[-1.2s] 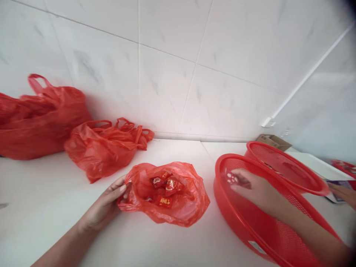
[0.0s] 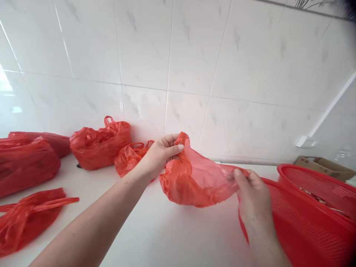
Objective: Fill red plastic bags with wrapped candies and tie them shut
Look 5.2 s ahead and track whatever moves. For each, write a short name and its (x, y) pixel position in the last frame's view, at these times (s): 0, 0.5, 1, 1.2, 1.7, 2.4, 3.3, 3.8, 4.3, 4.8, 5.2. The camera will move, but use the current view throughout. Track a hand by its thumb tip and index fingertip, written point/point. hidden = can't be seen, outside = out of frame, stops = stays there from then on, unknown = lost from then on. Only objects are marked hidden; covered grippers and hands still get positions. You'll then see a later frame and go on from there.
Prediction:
red plastic bag: (197, 179) (194, 189) (192, 196) (196, 199) (195, 199) (189, 206) (188, 203) (187, 202) (185, 203) (186, 199) (190, 202)
left hand: (185, 147)/(187, 143) (172, 142)/(173, 136) (200, 162)/(206, 152) (202, 183)/(205, 172) (190, 169)/(187, 174) (190, 176)/(187, 181) (180, 180)/(178, 183) (175, 220)/(170, 178) unknown
right hand: (234, 170)/(232, 176) (236, 155)/(231, 158) (192, 166)/(198, 180) (200, 161)/(203, 176) (200, 171)/(189, 175) (194, 175)/(192, 178) (197, 172)/(194, 169) (208, 183)/(208, 172) (187, 203)/(186, 198) (205, 196)/(195, 186) (206, 187)/(201, 190)

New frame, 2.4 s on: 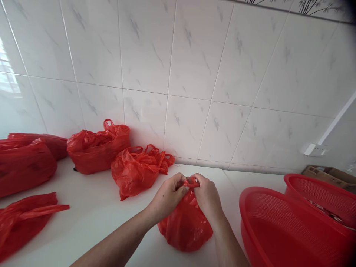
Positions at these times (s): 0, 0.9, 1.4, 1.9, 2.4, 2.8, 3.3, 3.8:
red plastic bag: (186, 221) (184, 217) (184, 215) (182, 214) (182, 211) (187, 215) (191, 223) (188, 229)
left hand: (188, 185)/(185, 191) (177, 189)/(175, 193) (170, 236)/(166, 186) unknown
right hand: (193, 184)/(191, 188) (195, 181)/(192, 178) (208, 194)/(208, 181) (185, 214)/(183, 209) (204, 209)/(193, 196) (205, 198)/(200, 201) (211, 200)/(208, 203) (185, 224)/(186, 212)

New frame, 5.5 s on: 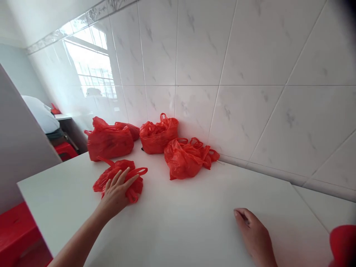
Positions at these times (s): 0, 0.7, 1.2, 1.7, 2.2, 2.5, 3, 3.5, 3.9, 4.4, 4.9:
red plastic bag: (127, 185) (140, 177) stops
red plastic bag: (212, 156) (220, 159) (226, 161) (240, 179) (237, 172) (238, 178) (235, 202) (245, 194) (243, 186) (233, 179) (230, 182)
left hand: (132, 191)/(136, 175) (194, 183)/(203, 178) (202, 177)/(209, 174) (228, 175)/(228, 177) (218, 174)/(219, 176) (240, 199)/(237, 194) (228, 190)/(232, 179) (218, 183)/(223, 180) (219, 177)/(218, 175) (206, 165)/(205, 164) (207, 165)/(210, 166)

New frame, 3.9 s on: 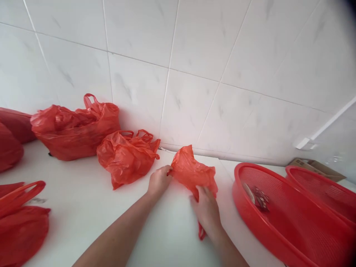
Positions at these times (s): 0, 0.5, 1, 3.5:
red plastic bag: (194, 174) (186, 170) (183, 174) (191, 232)
left hand: (172, 170)/(171, 168) (159, 161)/(158, 159) (160, 161)/(164, 161) (193, 240)/(207, 237)
right hand: (194, 195)/(195, 189) (214, 186)/(213, 184) (218, 182)/(215, 182) (201, 199)/(198, 194)

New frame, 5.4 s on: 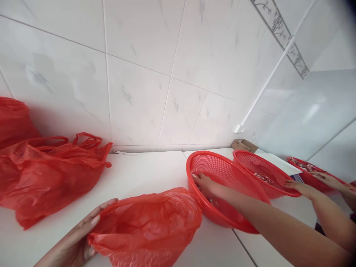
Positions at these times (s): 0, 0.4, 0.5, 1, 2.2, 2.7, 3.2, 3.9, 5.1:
red plastic bag: hidden hidden hidden (156, 244) (153, 244) (154, 247) (148, 251) (144, 252) (148, 243)
handful of red and white wrapped candies: hidden hidden hidden (215, 167) (146, 241) (146, 241) (146, 241) (146, 241) (136, 253)
red candy packet: hidden hidden hidden hidden hidden (210, 183) (158, 245) (161, 241) (158, 249)

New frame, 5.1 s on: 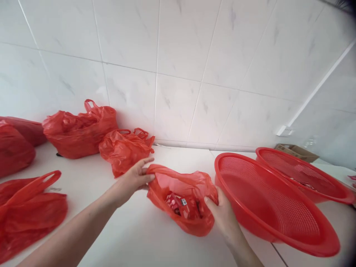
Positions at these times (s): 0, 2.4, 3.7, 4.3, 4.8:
red plastic bag: (182, 199) (187, 192) (183, 209) (180, 209) (187, 208)
left hand: (157, 182)/(155, 165) (164, 180)/(165, 181) (167, 186)/(169, 197) (186, 197)/(183, 198) (184, 201)/(188, 207)

